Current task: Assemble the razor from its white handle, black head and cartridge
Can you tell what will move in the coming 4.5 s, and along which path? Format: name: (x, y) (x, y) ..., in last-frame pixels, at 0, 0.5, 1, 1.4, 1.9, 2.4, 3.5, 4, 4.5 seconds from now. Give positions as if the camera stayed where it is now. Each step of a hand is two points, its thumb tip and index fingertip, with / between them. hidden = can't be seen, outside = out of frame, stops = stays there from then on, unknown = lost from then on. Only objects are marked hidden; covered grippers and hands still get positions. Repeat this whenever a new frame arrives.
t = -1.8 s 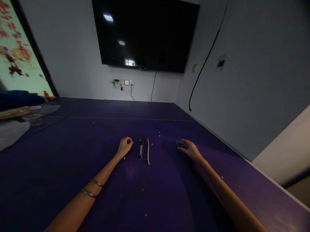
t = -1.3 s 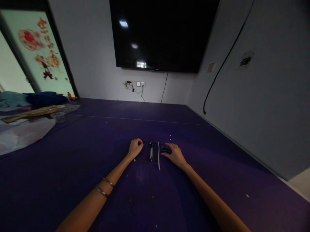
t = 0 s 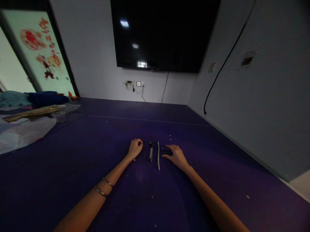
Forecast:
black and silver razor handle: (151, 151) (151, 151) (151, 151) (151, 151) (151, 151) (151, 151) (140, 142) (137, 145) (141, 144)
left hand: (141, 144)/(143, 144) (141, 144)/(143, 143) (142, 145)/(143, 141) (140, 145)/(143, 141) (140, 145)/(142, 141) (145, 142)/(143, 142) (143, 137)/(143, 141) (141, 139)/(142, 143) unknown
right hand: (163, 155)/(166, 146) (171, 149)/(171, 144) (187, 155)/(187, 150) stops

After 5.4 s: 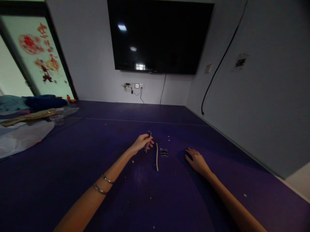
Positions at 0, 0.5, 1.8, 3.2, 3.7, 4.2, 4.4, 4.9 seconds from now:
black and silver razor handle: (148, 142) (153, 144) (155, 144) hidden (158, 147) stops
white toothbrush-like handle: (157, 157) (157, 157) (171, 136) (171, 146) (174, 143) (171, 145) (174, 143) (173, 143)
left hand: (152, 138)/(152, 139) (157, 142)/(156, 141) (161, 147)/(157, 145) (164, 152)/(159, 150) stops
right hand: (186, 155)/(185, 150) (186, 155)/(185, 150) (177, 141)/(174, 141) (182, 146)/(177, 143) stops

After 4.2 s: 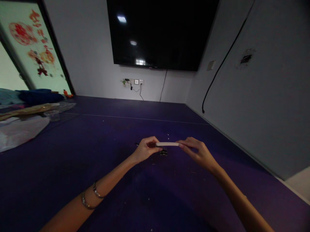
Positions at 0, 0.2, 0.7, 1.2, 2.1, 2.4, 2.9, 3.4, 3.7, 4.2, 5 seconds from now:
black and silver razor handle: (157, 146) (157, 146) (157, 145) (157, 144) (157, 144) (157, 144) (156, 145) (157, 146) (158, 146) (157, 147) (154, 139)
left hand: (163, 150)/(159, 148) (163, 149)/(159, 148) (163, 149)/(159, 147) (163, 149)/(159, 146) (163, 149)/(159, 147) (163, 149)/(159, 147) (164, 150)/(159, 147) (164, 150)/(159, 148) (164, 150)/(159, 148) (163, 151)/(159, 148) (154, 136)/(158, 140)
right hand: (182, 145)/(177, 142) (182, 145)/(177, 142) (182, 146)/(177, 142) (183, 145)/(178, 142) (183, 145)/(178, 142) (183, 146)/(177, 142) (183, 146)/(177, 142) (182, 146)/(176, 142) (181, 146)/(176, 142) (183, 144)/(179, 141) (171, 149)/(168, 144)

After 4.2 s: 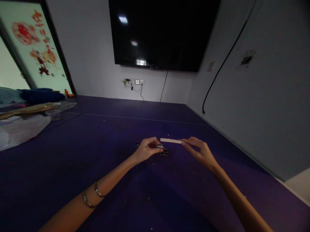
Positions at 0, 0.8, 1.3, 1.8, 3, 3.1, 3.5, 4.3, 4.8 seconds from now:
black and silver razor handle: (157, 146) (154, 138) (153, 137) (154, 137) (153, 136) (154, 137) stops
white toothbrush-like handle: (175, 141) (171, 141) (164, 156) (169, 153) (165, 151) (166, 146) (166, 146) (165, 148) (180, 137)
left hand: (163, 150)/(159, 148) (155, 136)/(158, 140) (155, 137)/(156, 141) (157, 138)/(158, 141) (156, 138)/(157, 140) (156, 139)/(157, 141) (157, 139)/(158, 141) (157, 139)/(158, 141) (155, 138)/(158, 139)
right hand: (183, 144)/(179, 141) (171, 149)/(168, 144) (168, 164)/(165, 153) (170, 162)/(168, 150) (165, 162)/(164, 150) (166, 160)/(165, 148) (166, 159)/(165, 147) (165, 161)/(165, 150) (179, 147)/(177, 139)

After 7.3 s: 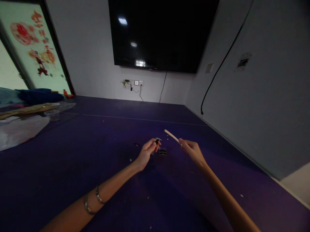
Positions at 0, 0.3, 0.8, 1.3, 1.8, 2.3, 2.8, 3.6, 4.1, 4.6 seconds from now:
white toothbrush-like handle: (175, 139) (171, 137) (159, 158) (162, 155) (161, 155) (159, 162) (163, 158) (173, 148) (174, 146) (176, 143)
right hand: (180, 140)/(182, 149) (173, 144)/(169, 147) (161, 166)/(156, 171) (162, 168)/(156, 172) (161, 168)/(156, 172) (161, 169)/(157, 174) (164, 168)/(159, 172) (180, 151)/(179, 156) (182, 151)/(181, 156) (183, 149)/(182, 155)

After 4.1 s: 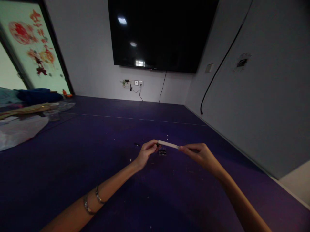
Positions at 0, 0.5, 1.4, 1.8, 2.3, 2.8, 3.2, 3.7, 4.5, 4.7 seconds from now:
black and silver razor handle: (157, 146) (157, 146) (157, 157) (159, 157) (158, 157) (159, 158) (158, 156) (158, 154) (151, 138) (151, 138)
white toothbrush-like handle: (173, 146) (175, 143) (174, 141) (171, 147) (170, 148) (172, 145) (173, 148) (175, 145) (185, 137) (179, 147)
left hand: (158, 145)/(161, 148) (158, 145)/(161, 148) (160, 149)/(161, 153) (160, 154)/(163, 157) (159, 153)/(161, 156) (161, 154)/(162, 158) (160, 153)/(161, 157) (160, 152)/(161, 155) (154, 136)/(155, 140) (155, 135)/(156, 138)
right hand: (181, 151)/(181, 156) (182, 149)/(181, 155) (180, 145)/(179, 149) (176, 149)/(177, 155) (176, 150)/(176, 154) (178, 148)/(177, 151) (179, 149)/(178, 152) (180, 147)/(179, 151) (185, 140)/(180, 140) (178, 145)/(175, 150)

